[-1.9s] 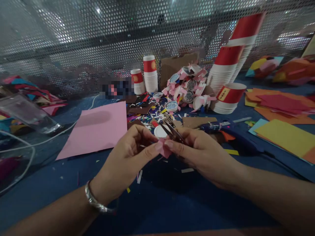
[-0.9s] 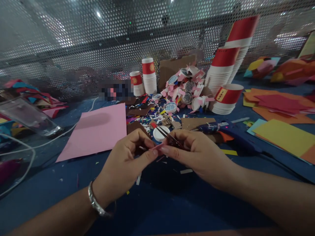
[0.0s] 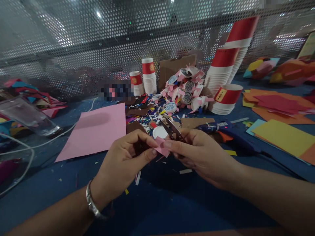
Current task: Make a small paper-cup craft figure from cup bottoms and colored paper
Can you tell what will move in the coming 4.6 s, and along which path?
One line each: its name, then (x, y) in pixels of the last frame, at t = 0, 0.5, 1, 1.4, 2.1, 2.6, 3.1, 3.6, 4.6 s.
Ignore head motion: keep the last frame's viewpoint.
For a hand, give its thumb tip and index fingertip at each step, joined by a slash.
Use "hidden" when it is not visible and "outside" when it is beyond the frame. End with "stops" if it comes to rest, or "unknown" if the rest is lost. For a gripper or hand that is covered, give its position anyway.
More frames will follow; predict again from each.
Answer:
small pink paper piece: (162, 147) (157, 144) (158, 143) (147, 134) (145, 134) (148, 136) (153, 141) (154, 142) (155, 144)
dark metal thread snips: (174, 132) (173, 133) (173, 135) (168, 135) (168, 147) (168, 146) (168, 149) (169, 152) (170, 153)
left hand: (162, 148)/(159, 148) (161, 145)/(153, 139) (156, 144)/(158, 144) (145, 137)/(149, 134) (141, 136)/(145, 132) (144, 135)/(148, 134) (153, 141)/(152, 140) (154, 142)/(151, 143) (157, 144)/(151, 144)
right hand: (159, 145)/(167, 148) (159, 147)/(168, 149) (157, 146)/(163, 148) (165, 132)/(165, 152) (161, 138)/(158, 160) (161, 137)/(163, 160) (163, 136)/(165, 162) (163, 136)/(168, 163) (161, 139)/(172, 165)

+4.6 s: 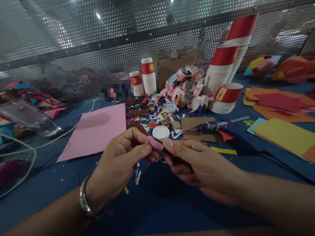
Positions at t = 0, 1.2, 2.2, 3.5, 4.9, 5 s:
small pink paper piece: (155, 144) (149, 138) (153, 146) (151, 143) (149, 144) (148, 143)
dark metal thread snips: (169, 153) (168, 146) (166, 152) (165, 149) stops
left hand: (156, 144)/(151, 144) (149, 139)/(150, 139) (151, 147)/(150, 147) (150, 144)/(147, 143) (145, 143)/(145, 143) (144, 143)/(144, 142)

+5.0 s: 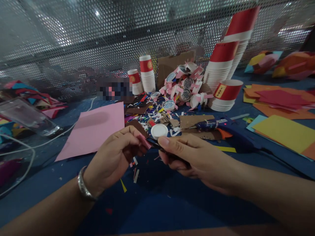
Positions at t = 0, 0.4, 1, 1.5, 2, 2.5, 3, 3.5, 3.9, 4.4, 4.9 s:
small pink paper piece: (145, 142) (143, 140) (140, 138) (142, 138) (145, 140) (152, 142) (158, 155) (157, 163) (148, 136) (144, 133) (143, 133)
dark metal thread snips: (161, 146) (160, 147) (157, 147) (157, 147) (157, 146) (163, 131) (168, 133) (168, 142) (162, 132) (164, 145) (164, 145)
left hand: (142, 142)/(141, 141) (140, 141)/(140, 140) (137, 139)/(138, 139) (140, 139)/(140, 139) (142, 140)/(141, 139) (148, 143)/(149, 141) (158, 151)/(157, 147) (160, 157)/(155, 158) (146, 138)/(148, 136) (142, 135)/(144, 134) (140, 133)/(144, 133)
right hand: (156, 135)/(167, 163) (154, 137)/(167, 164) (153, 142)/(168, 166) (153, 143)/(168, 167) (154, 140)/(168, 165) (160, 135)/(168, 152) (155, 147)/(168, 153) (153, 155)/(164, 160) (159, 133)/(161, 153) (159, 134)/(159, 159) (158, 135)/(159, 160)

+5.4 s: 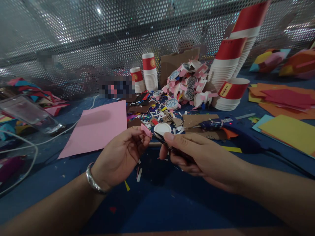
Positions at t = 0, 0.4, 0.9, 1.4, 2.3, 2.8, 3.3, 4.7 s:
small pink paper piece: (146, 130) (146, 130) (145, 130) (146, 130) (154, 143) (154, 146) (153, 144) (150, 142)
dark metal thread snips: (168, 144) (168, 144) (168, 144) (168, 144) (163, 147) (161, 148) (160, 146) (158, 140)
left hand: (144, 131)/(148, 132) (143, 132)/(148, 132) (144, 131)/(148, 133) (144, 131)/(148, 132) (157, 145)/(151, 144) (156, 145)/(151, 145) (155, 144)/(148, 144) (152, 142)/(145, 143)
right hand: (162, 133)/(163, 158) (162, 134)/(164, 159) (162, 132)/(163, 159) (162, 133)/(163, 159) (157, 138)/(169, 166) (157, 141)/(171, 167) (156, 140)/(168, 165) (157, 138)/(174, 164)

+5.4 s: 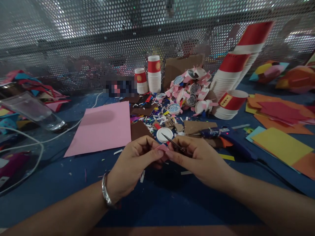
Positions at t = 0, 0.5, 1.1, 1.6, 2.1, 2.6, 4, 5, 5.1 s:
left hand: (167, 149)/(160, 152) (168, 150)/(163, 150) (166, 146)/(163, 147) (170, 155)/(166, 155) (171, 158)/(162, 145) (165, 153)/(152, 140) (162, 155)/(166, 148) (163, 158)/(168, 149) (163, 158)/(168, 149)
right hand: (163, 153)/(172, 158) (164, 154)/(172, 158) (165, 153)/(169, 158) (164, 154)/(169, 159) (165, 154)/(173, 157) (166, 153)/(171, 157) (164, 154)/(183, 167) (164, 156)/(181, 169) (164, 157)/(180, 169)

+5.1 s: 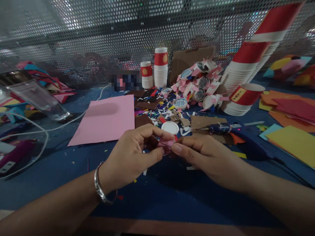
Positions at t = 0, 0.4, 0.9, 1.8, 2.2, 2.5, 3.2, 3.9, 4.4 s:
left hand: (168, 150)/(174, 141) (168, 150)/(174, 141) (169, 151)/(173, 142) (174, 150)/(175, 141) (174, 150)/(177, 140) (174, 152)/(176, 141) (175, 153)/(177, 140) (176, 154)/(178, 141) (177, 155)/(178, 142)

